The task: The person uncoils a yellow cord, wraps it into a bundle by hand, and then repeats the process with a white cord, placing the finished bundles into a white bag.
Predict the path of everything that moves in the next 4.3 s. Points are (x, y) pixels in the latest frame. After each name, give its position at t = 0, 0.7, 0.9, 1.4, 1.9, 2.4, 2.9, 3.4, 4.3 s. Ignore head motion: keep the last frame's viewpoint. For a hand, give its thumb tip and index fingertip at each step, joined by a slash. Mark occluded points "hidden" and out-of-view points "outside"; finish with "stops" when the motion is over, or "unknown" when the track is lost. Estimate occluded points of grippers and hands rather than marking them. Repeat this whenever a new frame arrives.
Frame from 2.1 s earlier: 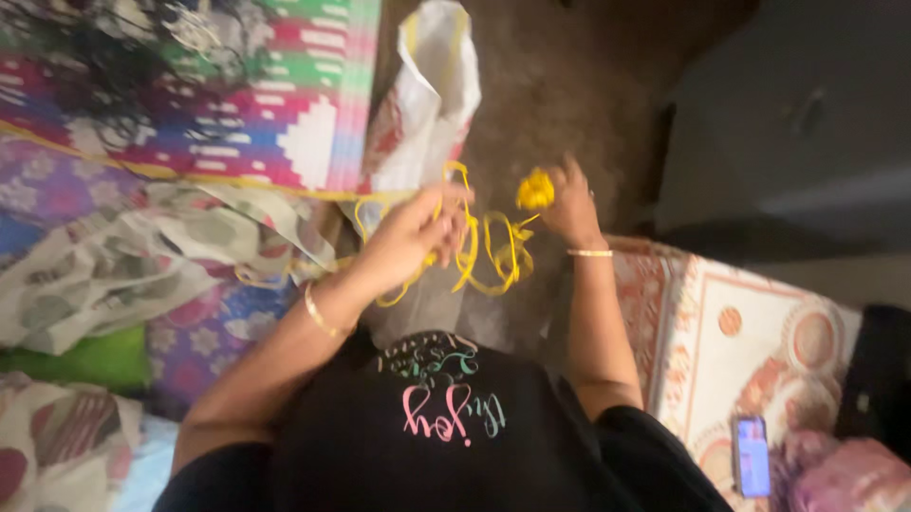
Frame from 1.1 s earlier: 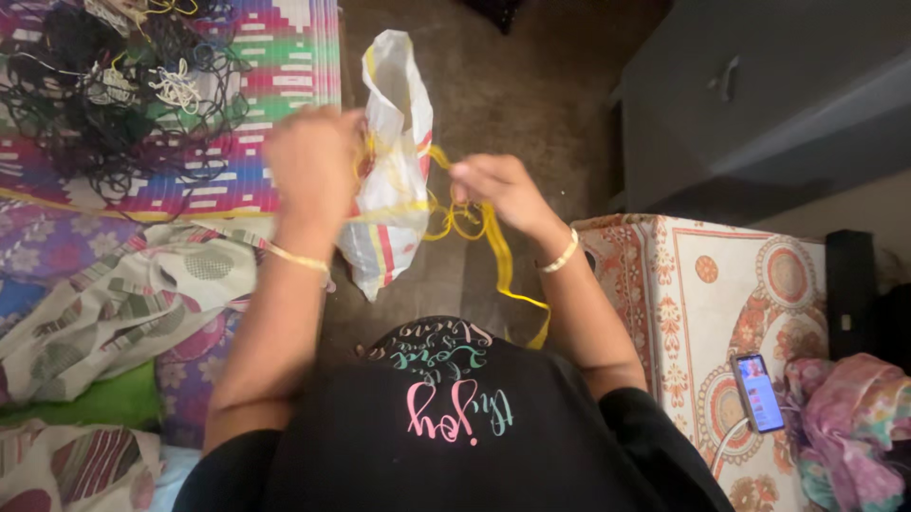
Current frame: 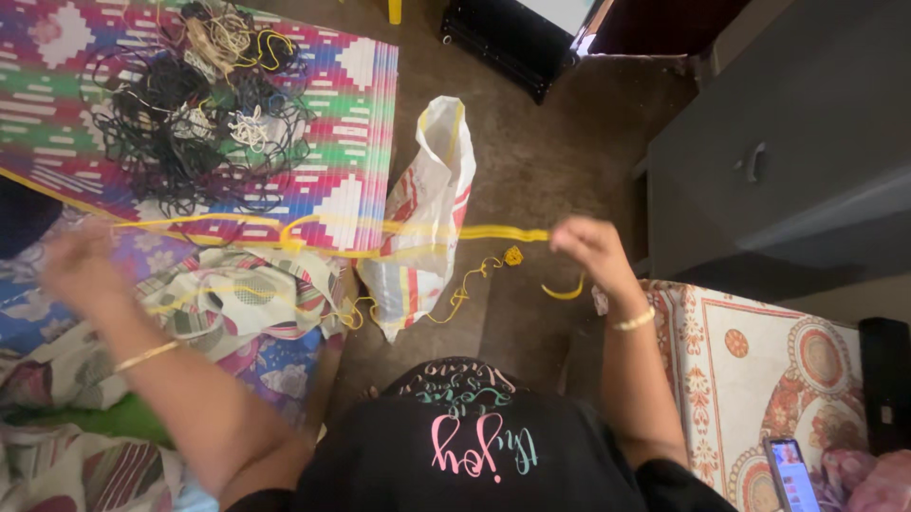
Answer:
yellow cord: (413, 232) (445, 215) (456, 241) (488, 237) (448, 292) (507, 250) (566, 234) (478, 309) (536, 228)
left hand: (79, 245)/(70, 254) (402, 208)/(405, 224) (395, 203)/(401, 212) (454, 259)/(454, 265) (439, 277)/(434, 273) (457, 267)/(459, 273) (500, 307)/(488, 323) (422, 222)/(400, 240) (450, 223)/(451, 227)
right hand: (555, 234)/(556, 243) (484, 233)/(483, 257) (471, 291)/(464, 306) (495, 230)/(479, 224) (456, 307)/(448, 326) (512, 251)/(503, 251) (624, 222)/(605, 214) (506, 290)/(476, 328) (573, 250)/(543, 239)

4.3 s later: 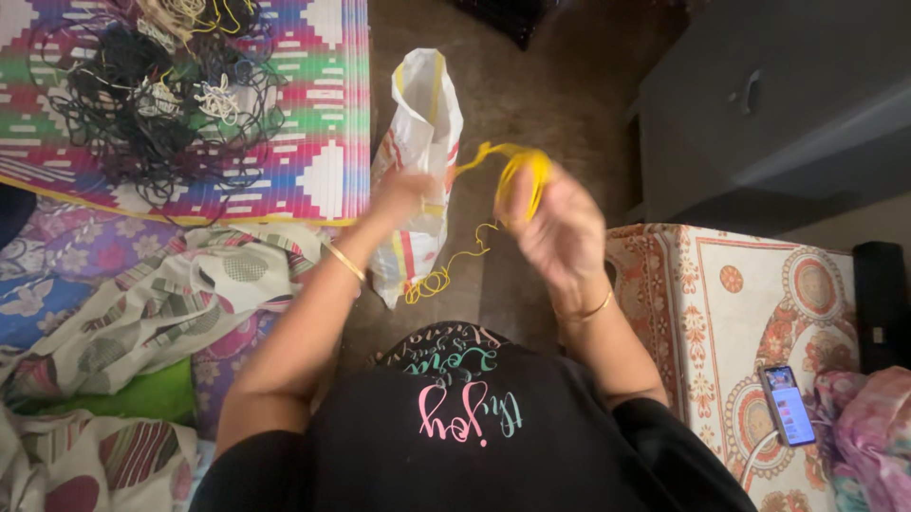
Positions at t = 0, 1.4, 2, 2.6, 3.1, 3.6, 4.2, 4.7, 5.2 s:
yellow cord: (521, 174) (533, 179) (466, 249) (512, 209) (606, 142) (588, 158) (565, 162) (473, 234) (460, 269)
left hand: (432, 177)/(435, 182) (484, 239)/(484, 259) (439, 199)/(443, 204) (464, 228)/(456, 240) (492, 243)/(481, 260) (507, 246)/(506, 260) (500, 231)/(501, 248) (465, 221)/(483, 212) (472, 288)/(470, 256)
right hand: (558, 192)/(524, 183) (557, 190)/(519, 170) (461, 275)/(456, 286) (495, 216)/(486, 231) (596, 158)/(578, 136) (601, 170)/(578, 142) (605, 161)/(556, 153) (488, 227)/(468, 247) (475, 268)/(452, 269)

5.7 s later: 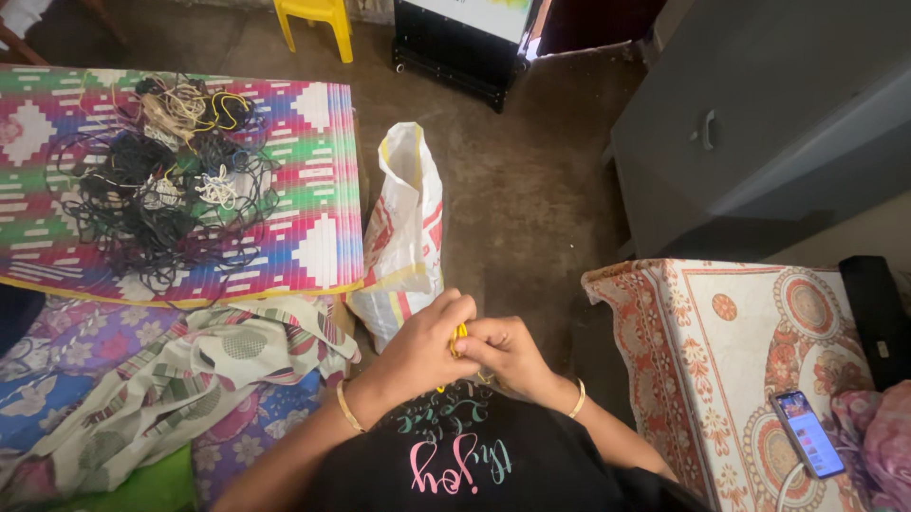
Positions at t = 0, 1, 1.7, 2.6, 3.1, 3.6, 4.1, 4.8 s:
yellow cord: (458, 338) (435, 277) (448, 281) (431, 344) (505, 224) (497, 264) (487, 258) (555, 203)
left hand: (472, 357)/(463, 324) (424, 258)/(427, 264) (449, 269)/(437, 238) (415, 249)/(414, 248) (480, 332)/(469, 321) (451, 269)/(446, 278) (455, 291)/(452, 300) (478, 319)/(466, 324)
right hand: (462, 345)/(459, 355) (427, 299)/(437, 253) (452, 278)/(444, 271) (447, 339)/(435, 321) (513, 225)/(524, 229) (495, 256)/(486, 266) (496, 262)/(509, 259) (549, 200)/(557, 201)

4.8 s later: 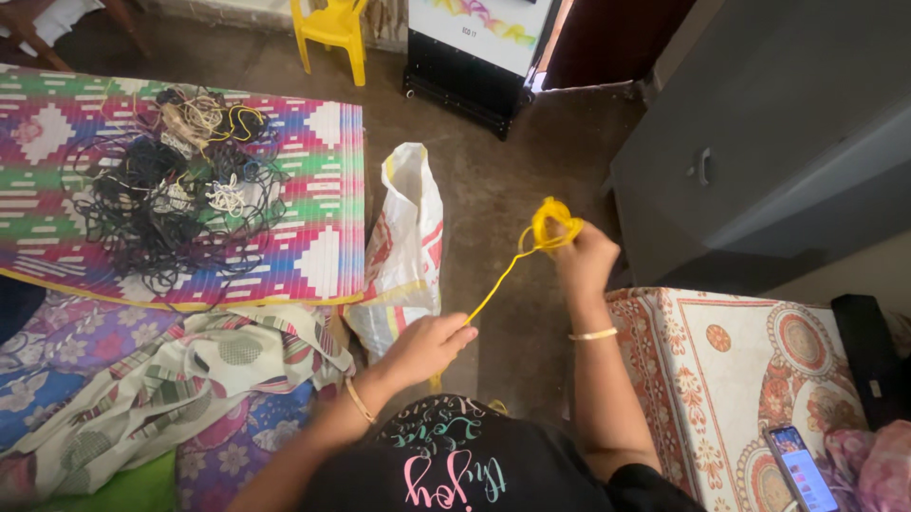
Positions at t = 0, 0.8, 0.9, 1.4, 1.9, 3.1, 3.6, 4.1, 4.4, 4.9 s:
yellow cord: (552, 228) (563, 228) (536, 238) (513, 303) (607, 207) (447, 346) (506, 231) (481, 303) (520, 282) (524, 313)
left hand: (475, 336)/(462, 341) (463, 323)/(451, 344) (461, 324)/(440, 338) (441, 294)/(444, 322) (436, 377)/(408, 380) (412, 270)/(403, 277) (458, 323)/(432, 329) (444, 301)/(460, 312) (462, 306)/(449, 294) outside
right hand: (547, 224)/(554, 226) (560, 226)/(563, 234) (539, 242)/(553, 246) (500, 296)/(493, 300) (614, 203)/(623, 211) (468, 345)/(475, 344) (506, 241)/(522, 247) (468, 298)/(465, 299) (523, 266)/(498, 277) (518, 304)/(500, 308)

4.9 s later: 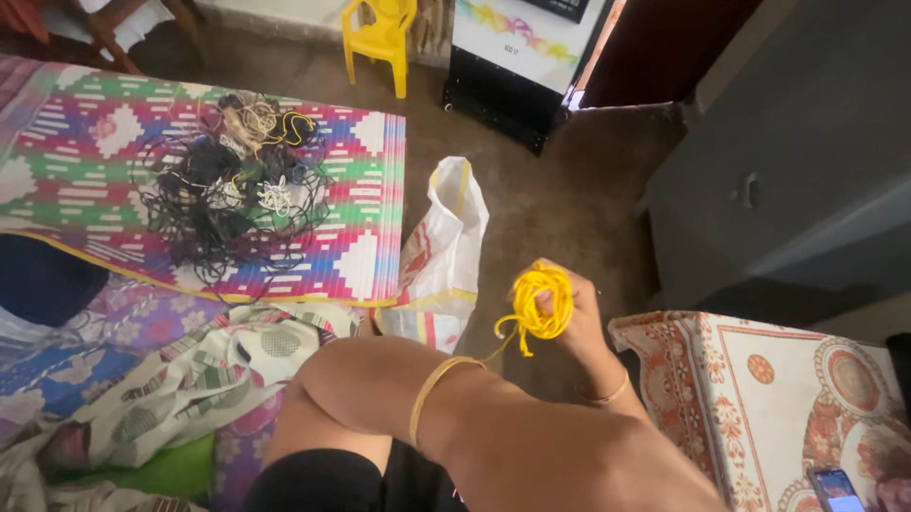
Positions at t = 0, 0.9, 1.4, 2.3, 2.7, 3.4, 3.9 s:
yellow cord: (542, 302) (583, 253) (584, 238) (565, 274) (628, 221) (564, 269) (567, 216)
left hand: outside (453, 321)/(452, 328) (479, 299)/(473, 319) (483, 285)/(479, 303) (495, 327)/(484, 331) (483, 307)/(481, 324) (472, 312)/(482, 295)
right hand: (537, 291)/(519, 296) (588, 264)/(601, 260) (583, 223)/(575, 241) (571, 261)/(557, 264) (630, 217)/(624, 227) (563, 253)/(554, 276) (572, 216)/(582, 223)

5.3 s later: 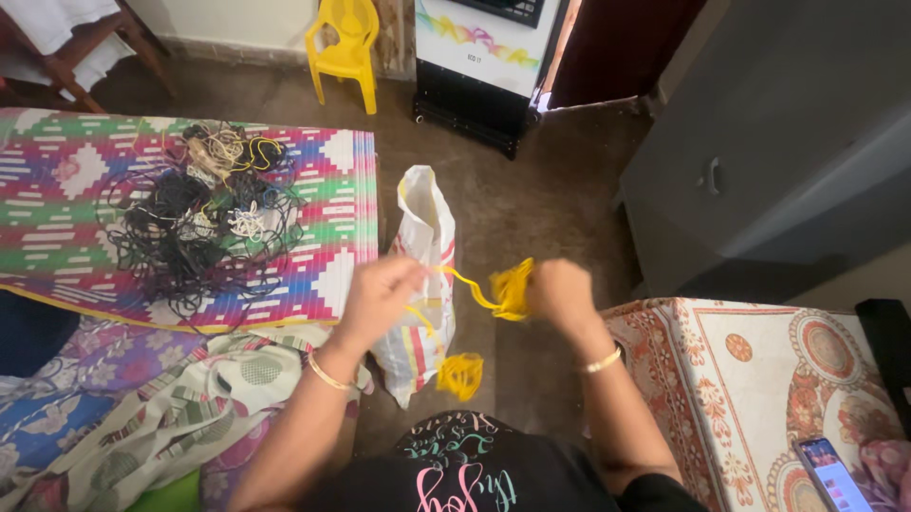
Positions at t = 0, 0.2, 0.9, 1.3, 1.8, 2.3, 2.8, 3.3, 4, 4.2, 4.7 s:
yellow cord: (512, 290) (471, 376) (497, 310) (537, 286) (642, 233) (691, 219) (766, 237) (547, 212) (638, 170) (635, 155) (669, 140)
left hand: (423, 273)/(418, 281) (412, 255)/(415, 271) (443, 308)/(437, 318) (468, 344)/(454, 338) (451, 357)/(443, 332) (390, 308)/(392, 296) (178, 310)/(144, 309) (392, 343)/(376, 324) (452, 331)/(446, 300) (472, 352)/(449, 290) (509, 351)/(505, 299)
right hand: (531, 284)/(540, 285) (482, 364)/(481, 354) (512, 300)/(522, 302) (523, 278)/(514, 278) (657, 229)/(631, 213) (700, 211)/(678, 206) (781, 227)/(755, 227) (557, 198)/(546, 188) (642, 168)/(623, 172) (629, 151)/(611, 160) (654, 130)/(640, 143)

